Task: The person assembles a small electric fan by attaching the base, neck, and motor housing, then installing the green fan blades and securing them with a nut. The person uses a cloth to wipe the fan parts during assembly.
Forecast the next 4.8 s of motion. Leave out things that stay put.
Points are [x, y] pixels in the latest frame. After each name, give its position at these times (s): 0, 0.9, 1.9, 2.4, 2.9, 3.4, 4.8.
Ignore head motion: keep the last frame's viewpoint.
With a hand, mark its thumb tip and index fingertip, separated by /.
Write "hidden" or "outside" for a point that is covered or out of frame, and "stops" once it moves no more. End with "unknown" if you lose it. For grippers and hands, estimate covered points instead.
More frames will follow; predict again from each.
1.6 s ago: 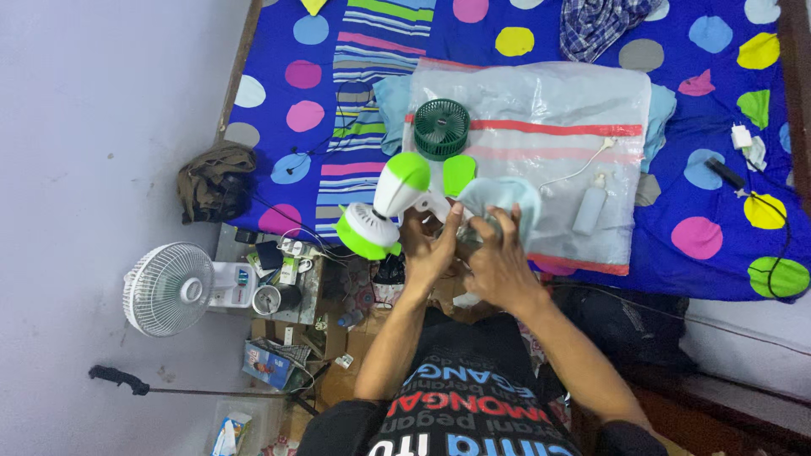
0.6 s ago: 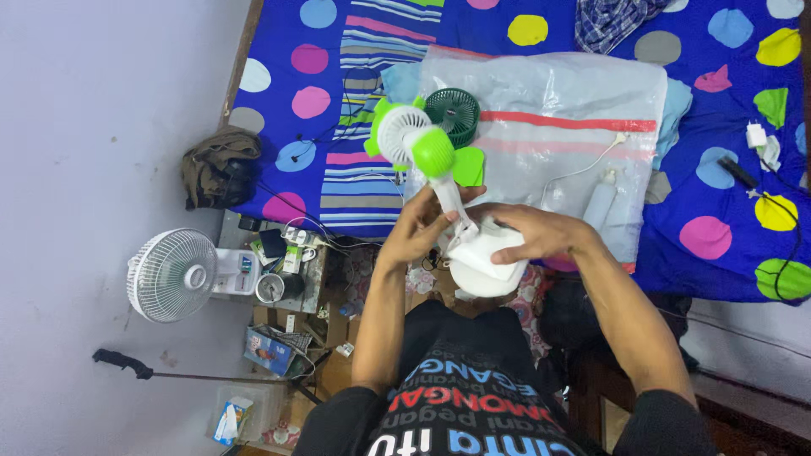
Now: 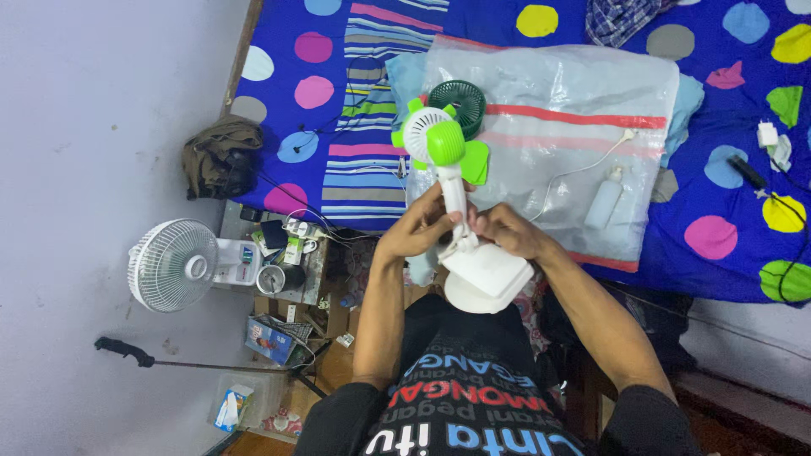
white and green clip fan body: [454, 196] [408, 169] [399, 179] [398, 175] [402, 168] [412, 163] [391, 170]
light blue wiping cloth: [424, 263] [512, 194] [493, 222] [504, 222] [519, 226] [509, 218] [502, 219]
left hand: [459, 216]/[469, 187] [423, 171]/[411, 155] [420, 182]/[408, 169] [417, 180]/[408, 156] [419, 174]/[408, 147] [428, 171]/[421, 144] [400, 168]/[390, 143]
right hand: [482, 225]/[484, 238] [519, 237]/[513, 227] [467, 263]/[484, 203] [481, 258]/[488, 227] [487, 266]/[481, 251] [497, 247]/[495, 226] [503, 195]/[498, 175]

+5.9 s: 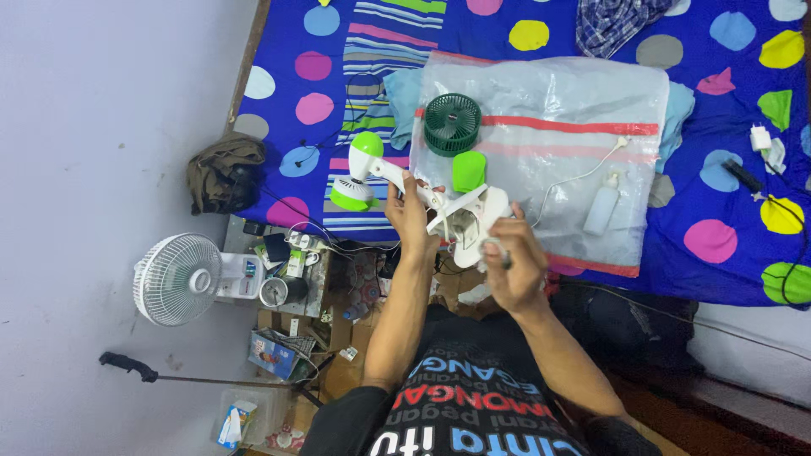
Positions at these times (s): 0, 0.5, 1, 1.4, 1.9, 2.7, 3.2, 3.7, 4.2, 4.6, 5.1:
white and green clip fan body: [403, 181] [400, 188] [390, 189] [365, 201] [320, 238] [332, 218] [378, 193] [460, 173] [488, 167] [480, 169] [487, 197]
light blue wiping cloth: [497, 251] [572, 292] [506, 282] [506, 257] [405, 266] [456, 235] [456, 232] [454, 228] [482, 218] [480, 217] [535, 177]
small white paper scrap: hidden hidden hidden [473, 241] [301, 323] hidden hidden hidden hidden hidden hidden
left hand: [407, 173]/[414, 176] [405, 179]/[411, 181] [393, 179]/[383, 170] [361, 190]/[359, 185] [328, 230]/[328, 228] [350, 218]/[329, 208] [399, 211]/[388, 181] [428, 229]/[409, 194] [455, 255]/[445, 223] [467, 252]/[428, 216] [465, 262]/[432, 227]
right hand: [480, 242]/[488, 237] [479, 259]/[463, 232] [490, 254]/[467, 215] [484, 241]/[498, 235] [362, 323]/[334, 310] [414, 257]/[412, 252] [468, 200]/[465, 193] [436, 184]/[440, 175] [486, 159]/[487, 184] [498, 161]/[495, 146] [530, 138]/[526, 124]

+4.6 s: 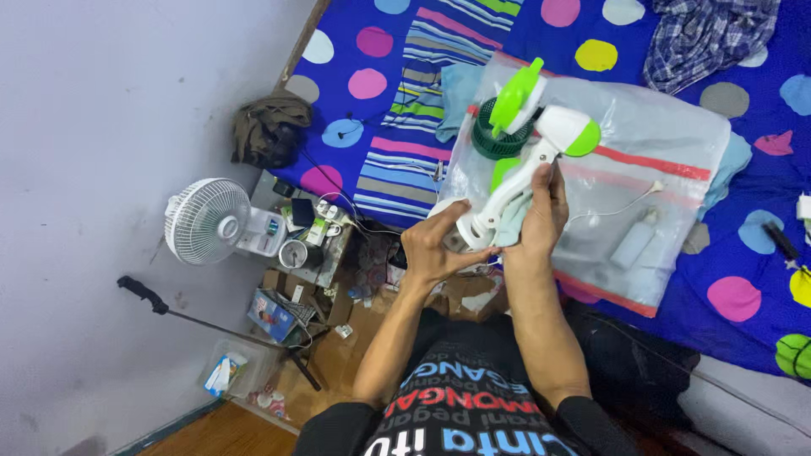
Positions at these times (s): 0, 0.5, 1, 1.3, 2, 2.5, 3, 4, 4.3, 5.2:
white and green clip fan body: [526, 175] [527, 203] [511, 201] [488, 214] [458, 227] [471, 227] [473, 222] [476, 230] [479, 246] [517, 222]
light blue wiping cloth: [512, 222] [577, 193] [550, 232] [525, 217] [530, 264] [545, 281] [533, 214] [543, 192] [534, 215] [565, 184]
left hand: [495, 251]/[464, 208] [488, 261]/[466, 220] [480, 258]/[467, 201] [513, 235]/[503, 218] [477, 230]/[472, 225] [482, 238]/[469, 222] [476, 232]/[470, 212] [494, 250]/[480, 227] [488, 270]/[484, 259] [514, 236]/[511, 227]
right hand: [545, 172]/[544, 157] [586, 154]/[583, 142] [544, 209]/[531, 170] [510, 213]/[520, 188] [488, 232]/[495, 198] [511, 168]/[505, 197] [525, 190]/[521, 184] [574, 174]/[557, 197] [536, 180]/[502, 192] [539, 189]/[554, 174]

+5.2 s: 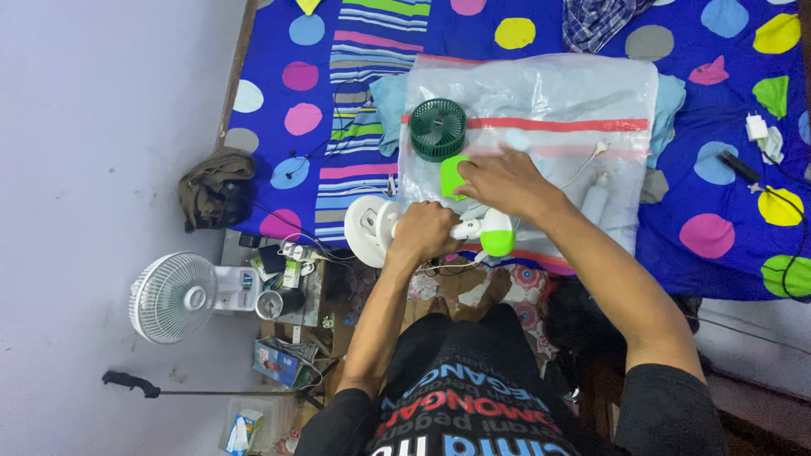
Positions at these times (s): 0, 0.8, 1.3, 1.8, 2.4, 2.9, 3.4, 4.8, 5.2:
white and green clip fan body: [450, 228] [436, 127] [418, 138] [435, 151] [423, 163] [424, 168] [382, 196] [436, 216] [464, 246]
light blue wiping cloth: [497, 171] [555, 140] stops
green fan blade: [454, 177] [454, 177] [454, 177] [454, 177] [454, 177] [454, 177] [454, 177] [540, 125] [548, 119]
left hand: [456, 240]/[451, 231] [434, 109]/[446, 124] [432, 116]/[431, 125] [442, 132]/[443, 123] [428, 132]/[424, 134] [422, 142]/[418, 133] [357, 170]/[363, 172] [417, 179]/[422, 178] [457, 207]/[473, 194]
right hand: [456, 194]/[468, 175] [508, 147]/[480, 156] [482, 166]/[473, 173] [471, 170]/[461, 182] [467, 191]/[463, 200] [474, 204]/[470, 205] [492, 168]/[484, 175] [516, 143]/[519, 133] [507, 156]/[518, 133]

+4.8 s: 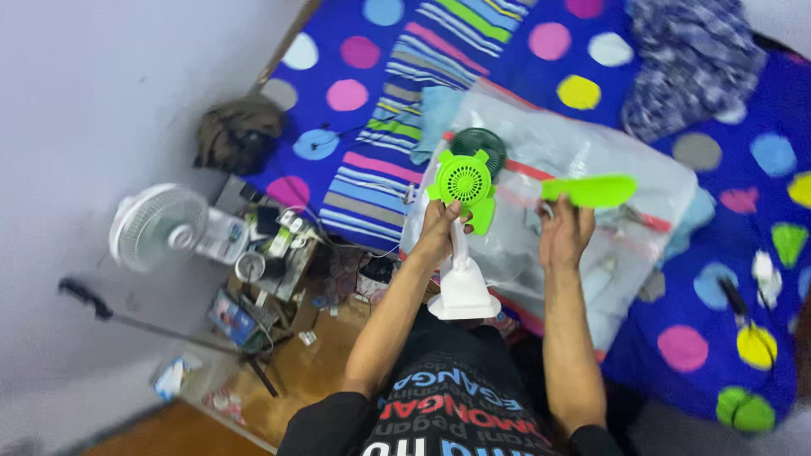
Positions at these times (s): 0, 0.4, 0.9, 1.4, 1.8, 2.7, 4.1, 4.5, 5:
white and green clip fan body: [460, 238] [480, 281] [480, 293] [491, 285] [485, 291] [496, 292] [486, 304] [482, 301] [487, 291]
green fan blade: [592, 191] [618, 202] [607, 215] [627, 223] [590, 216] [597, 239] [595, 261] [594, 263] [608, 252]
left hand: [456, 198]/[458, 196] [489, 243]/[505, 234] [492, 260]/[504, 247] [506, 261]/[503, 214] [498, 254]/[498, 219] [506, 245]/[503, 212] [505, 251]/[514, 247] [497, 249]/[512, 247] [509, 239]/[520, 237]
right hand: [561, 197]/[567, 189] [561, 218]/[578, 200] [565, 242]/[572, 225] [583, 242]/[590, 226] [559, 240]/[560, 229] [563, 251]/[566, 243] [554, 273]/[563, 260] [555, 270]/[561, 259] [569, 252]/[580, 242]

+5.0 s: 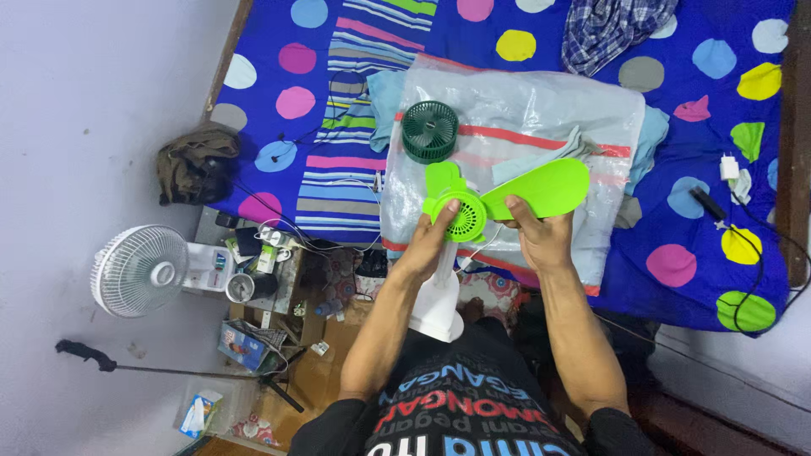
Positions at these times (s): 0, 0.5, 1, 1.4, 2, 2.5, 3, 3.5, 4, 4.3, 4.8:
white and green clip fan body: [447, 260] [431, 248] [397, 207] [396, 196] [439, 207] [440, 215] [437, 213] [428, 219] [430, 215] [428, 220] [438, 221]
green fan blade: [541, 190] [514, 177] [373, 99] [373, 92] [443, 77] [447, 85] [446, 88] [498, 126] [506, 117] [511, 130] [525, 141]
green fan blade: [442, 177] [442, 177] [442, 182] [457, 169] [472, 132] [480, 151] [476, 163] [467, 206] [467, 202] [476, 209] [484, 215]
left hand: [453, 203]/[466, 200] [431, 190]/[446, 189] [341, 162]/[371, 160] [335, 160]/[371, 152] [378, 152]/[418, 134] [381, 163]/[421, 147] [394, 161]/[408, 151] [430, 166]/[430, 152] [415, 158]/[414, 134] [430, 161]/[423, 138] [449, 160]/[448, 146]
right hand: [506, 199]/[515, 188] [483, 188]/[490, 176] [436, 198]/[459, 187] [456, 173]/[466, 158] [465, 148]/[517, 109] [470, 164]/[517, 127] [484, 172]/[505, 158] [465, 203]/[466, 199] [465, 196]/[474, 192] [470, 207]/[476, 200] [473, 210]/[484, 208]

